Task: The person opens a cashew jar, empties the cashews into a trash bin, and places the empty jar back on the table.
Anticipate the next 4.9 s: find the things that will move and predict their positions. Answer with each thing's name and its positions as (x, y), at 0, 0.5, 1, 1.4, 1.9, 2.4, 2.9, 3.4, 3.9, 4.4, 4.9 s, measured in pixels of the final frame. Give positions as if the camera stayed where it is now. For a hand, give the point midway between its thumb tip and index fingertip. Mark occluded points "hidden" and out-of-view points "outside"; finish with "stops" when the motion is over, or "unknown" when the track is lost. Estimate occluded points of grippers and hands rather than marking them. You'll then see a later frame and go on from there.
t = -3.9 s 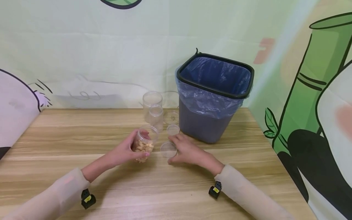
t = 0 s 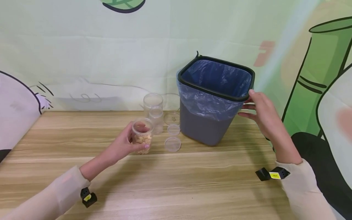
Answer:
clear plastic cashew jar: (142, 136) (143, 143) (141, 145) (141, 145) (141, 144) (142, 143) (141, 131) (138, 122) (141, 111) (150, 100) (164, 87)
left hand: (147, 134) (148, 139) (147, 141) (146, 141) (147, 141) (146, 138) (143, 126) (136, 114) (139, 105) (148, 95) (162, 83)

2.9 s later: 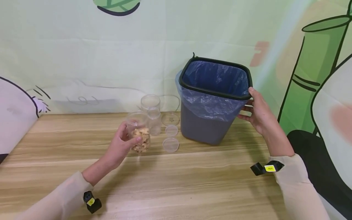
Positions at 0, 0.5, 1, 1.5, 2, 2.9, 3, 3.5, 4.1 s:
clear plastic cashew jar: (139, 132) (136, 123) (138, 112) (147, 102) (161, 88) (169, 78) (168, 77) (170, 72) hidden
left hand: (141, 127) (133, 116) (136, 107) (145, 97) (158, 85) (166, 75) (167, 74) (169, 70) unknown

